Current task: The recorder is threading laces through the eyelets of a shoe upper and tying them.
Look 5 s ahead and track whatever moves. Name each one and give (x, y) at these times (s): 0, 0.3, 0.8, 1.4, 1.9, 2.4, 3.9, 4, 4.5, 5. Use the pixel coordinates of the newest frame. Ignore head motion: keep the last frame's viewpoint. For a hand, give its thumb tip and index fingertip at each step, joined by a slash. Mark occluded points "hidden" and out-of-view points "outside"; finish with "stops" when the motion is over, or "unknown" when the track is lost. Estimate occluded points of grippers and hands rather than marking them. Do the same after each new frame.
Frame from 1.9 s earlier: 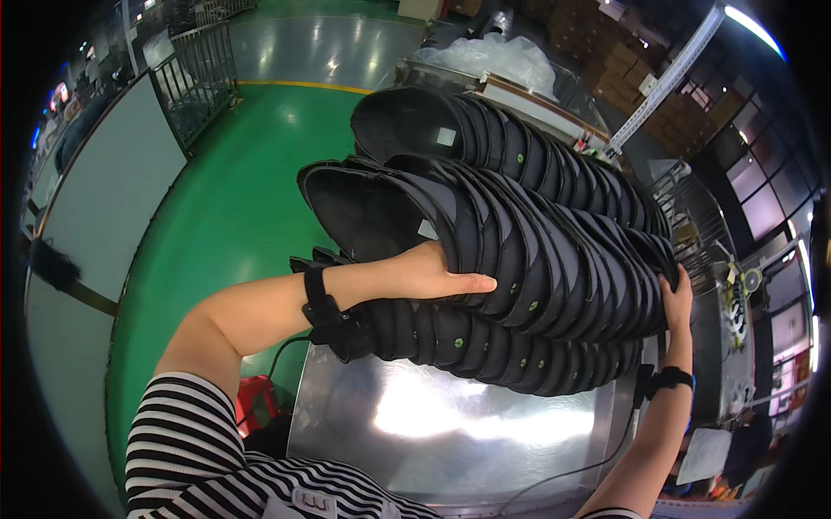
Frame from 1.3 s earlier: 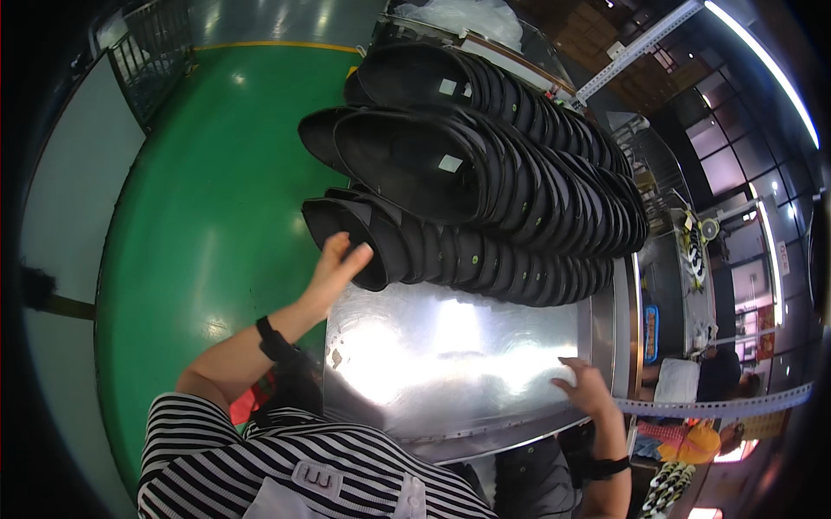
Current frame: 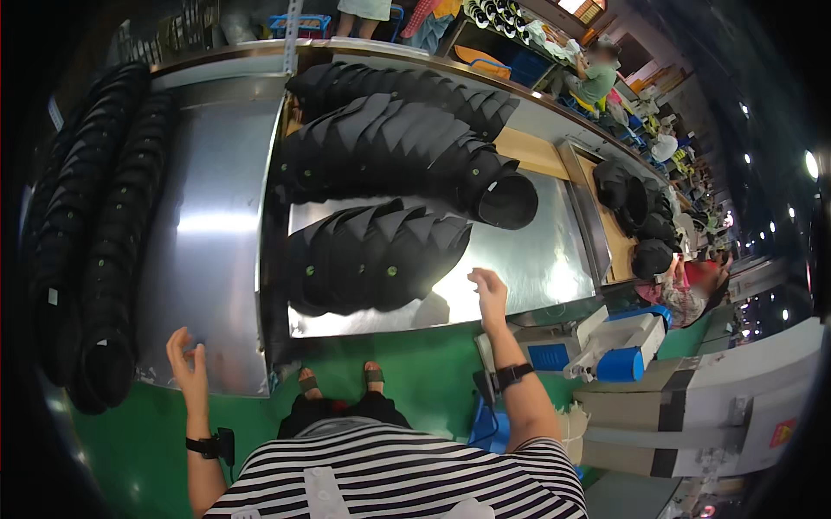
black and grey shoe upper: (501, 197) (509, 196) (520, 227) (534, 237) (451, 354) (310, 416) (286, 399) stops
black and grey shoe upper: hidden hidden hidden hidden hidden (176, 391) (176, 391) (176, 390) (202, 399) (215, 433)
left hand: (194, 348)/(181, 330) (250, 348)/(239, 324) (221, 368)/(203, 342) (222, 370)/(206, 346) (242, 390)/(230, 378) (306, 427)/(277, 394) (198, 388)/(190, 396) (192, 385)/(187, 396) (210, 409)/(209, 412) (205, 445)/(199, 442)
right hand: (477, 276)/(473, 271) (459, 200)/(475, 186) (503, 249)/(507, 242) (516, 254)/(521, 247) (438, 353)/(440, 350) (326, 373)/(318, 372) (252, 349)/(251, 340) (252, 352)/(253, 342) (266, 384)/(275, 369) (253, 369)/(247, 366)

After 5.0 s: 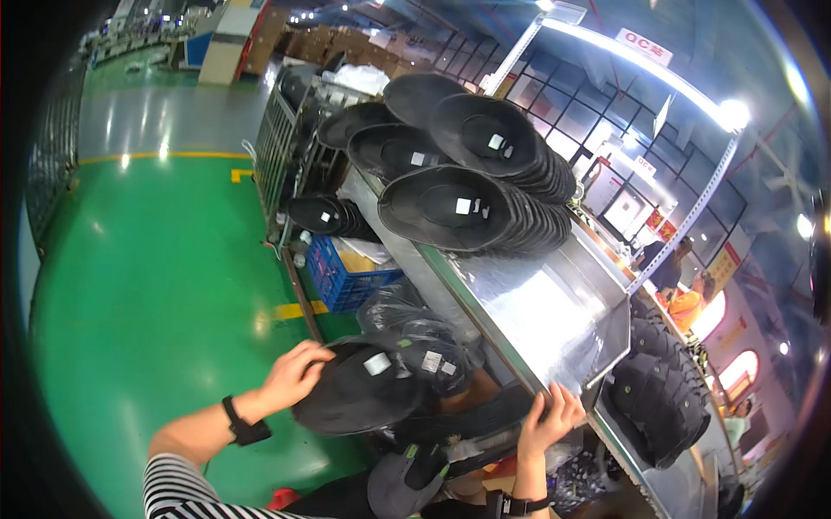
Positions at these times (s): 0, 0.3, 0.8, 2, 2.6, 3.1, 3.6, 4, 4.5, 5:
black and grey shoe upper: (408, 477) (408, 477) (408, 477) (399, 495) (413, 488) (407, 490) (407, 490) (407, 490) (410, 491) (402, 491)
black and grey shoe upper: (361, 387) (557, 333) (570, 321) hidden hidden (558, 303) stops
grey shoelace: hidden hidden hidden (539, 427) (513, 486) (394, 496) outside outside outside outside
left hand: (320, 368)/(329, 358) (545, 289)/(561, 283) (568, 296)/(589, 290) (418, 485)/(407, 452) (440, 479)/(441, 441) (243, 318)/(254, 315) unknown
right hand: (542, 398)/(555, 387) (508, 452)/(520, 440) (438, 509)/(441, 501) (541, 424)/(544, 426) (515, 488)/(517, 486) outside outside outside (427, 514)/(427, 512) (420, 507)/(419, 509)

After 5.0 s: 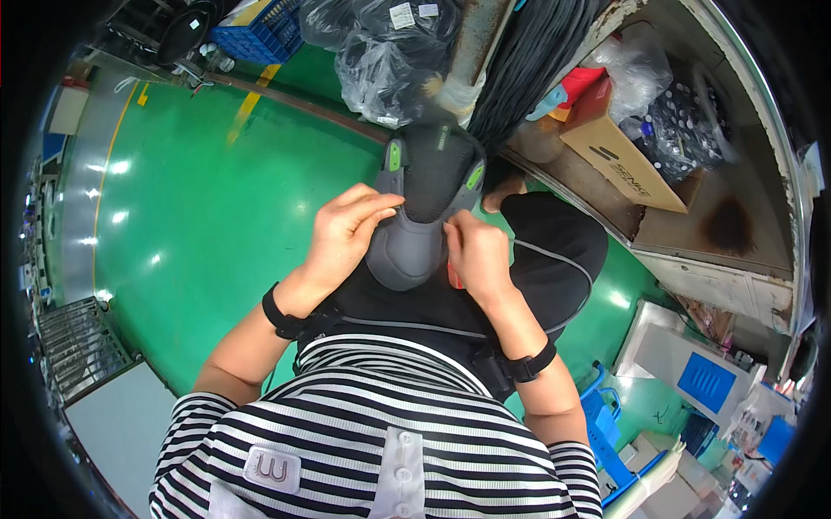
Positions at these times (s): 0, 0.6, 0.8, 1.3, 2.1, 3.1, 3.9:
black and grey shoe upper: (422, 208) (417, 205) (418, 205) (425, 213) (426, 195) (440, 205) (424, 209)
grey shoelace: (428, 328) (423, 323) (428, 322) (438, 334) (456, 289) (430, 316) (426, 327)
left hand: (387, 215)/(394, 206) (391, 207)/(390, 185) (395, 210)/(392, 193) (401, 226)/(413, 213) (400, 209)/(396, 187) (429, 207)/(426, 196) (403, 201)/(395, 191)
right hand: (450, 224)/(453, 228) (448, 222)/(455, 223) (446, 227)/(455, 225) (466, 244)/(463, 224) (445, 223)/(457, 206) (464, 212)/(472, 209) (452, 191)/(437, 191)

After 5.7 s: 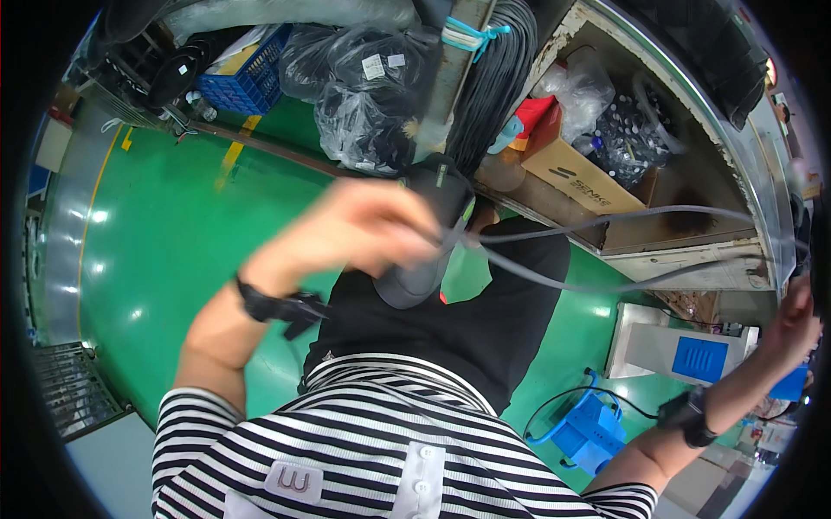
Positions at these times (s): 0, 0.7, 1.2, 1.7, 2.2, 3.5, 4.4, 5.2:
grey shoelace: (500, 253) (397, 250) (418, 241) (426, 244) (414, 242) (420, 236) stops
left hand: (392, 247)/(398, 236) (258, 234)/(259, 230) (388, 235)/(384, 236) (399, 232)/(393, 233) (396, 232)/(390, 226) (236, 173)/(240, 173) (401, 217)/(391, 221) (411, 218)/(408, 213)

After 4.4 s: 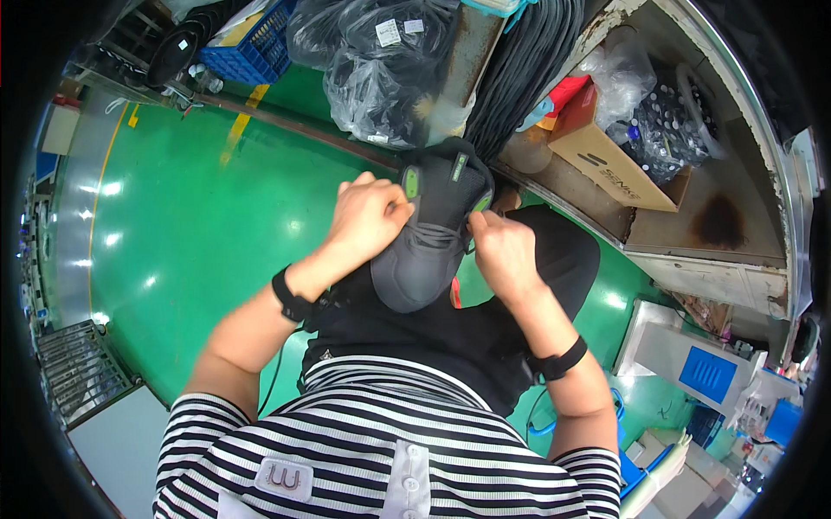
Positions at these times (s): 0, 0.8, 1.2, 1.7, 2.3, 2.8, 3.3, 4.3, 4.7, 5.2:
grey shoelace: (435, 234) (432, 232) (443, 240) (450, 237) (450, 241) (434, 233) (436, 223) (442, 221) (437, 222) (441, 228)
left hand: (409, 209)/(399, 214) (421, 212)/(418, 205) (435, 205)/(433, 192) (434, 200)/(440, 191) (450, 208)/(459, 194) (462, 172)/(456, 169) (421, 208)/(421, 193) (284, 120)/(273, 133) (375, 205)/(378, 186) (414, 227)/(410, 217)
right hand: (477, 229)/(482, 229) (474, 235)/(479, 230) (371, 357)/(381, 351) (468, 263)/(468, 255) (477, 234)/(477, 231) (454, 208)/(457, 206) (455, 211)/(457, 193) (613, 228)/(613, 233) (489, 239)/(491, 248) (465, 238)/(473, 242)

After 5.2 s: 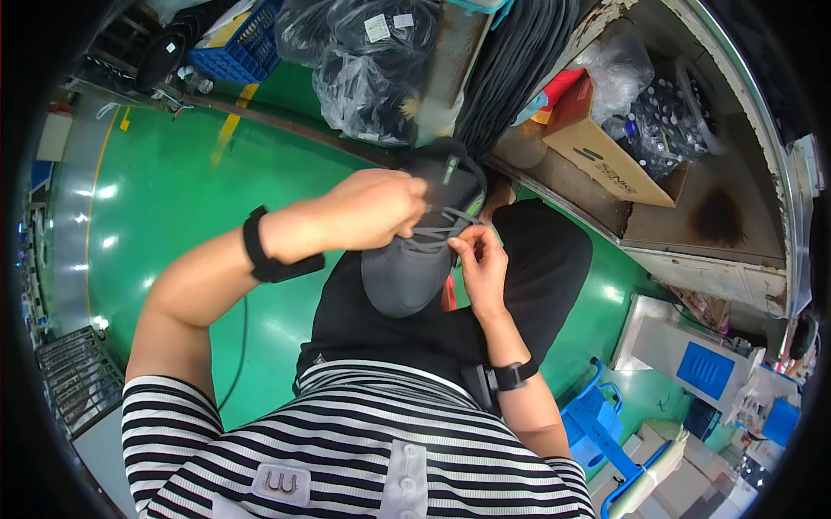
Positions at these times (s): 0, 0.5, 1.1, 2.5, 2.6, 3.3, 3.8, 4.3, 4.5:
grey shoelace: (431, 231) (423, 226) (432, 227) (425, 227) (425, 227) (431, 232) (419, 229) (473, 221) (481, 230)
left hand: (402, 231)/(398, 222) (263, 158)/(276, 161) (376, 187)/(386, 158) (392, 205)/(409, 186) (389, 203)/(405, 185) (406, 217)/(400, 202) (431, 198)/(433, 195) (456, 215)/(474, 181) (443, 225)/(453, 211)
right hand: (456, 240)/(464, 244) (448, 231)/(468, 231) (652, 308)/(645, 304) (475, 218)/(472, 196) (473, 223)/(470, 201) (468, 217)/(472, 215) (446, 218)/(447, 223) (527, 193)/(527, 161) (523, 207)/(518, 175)

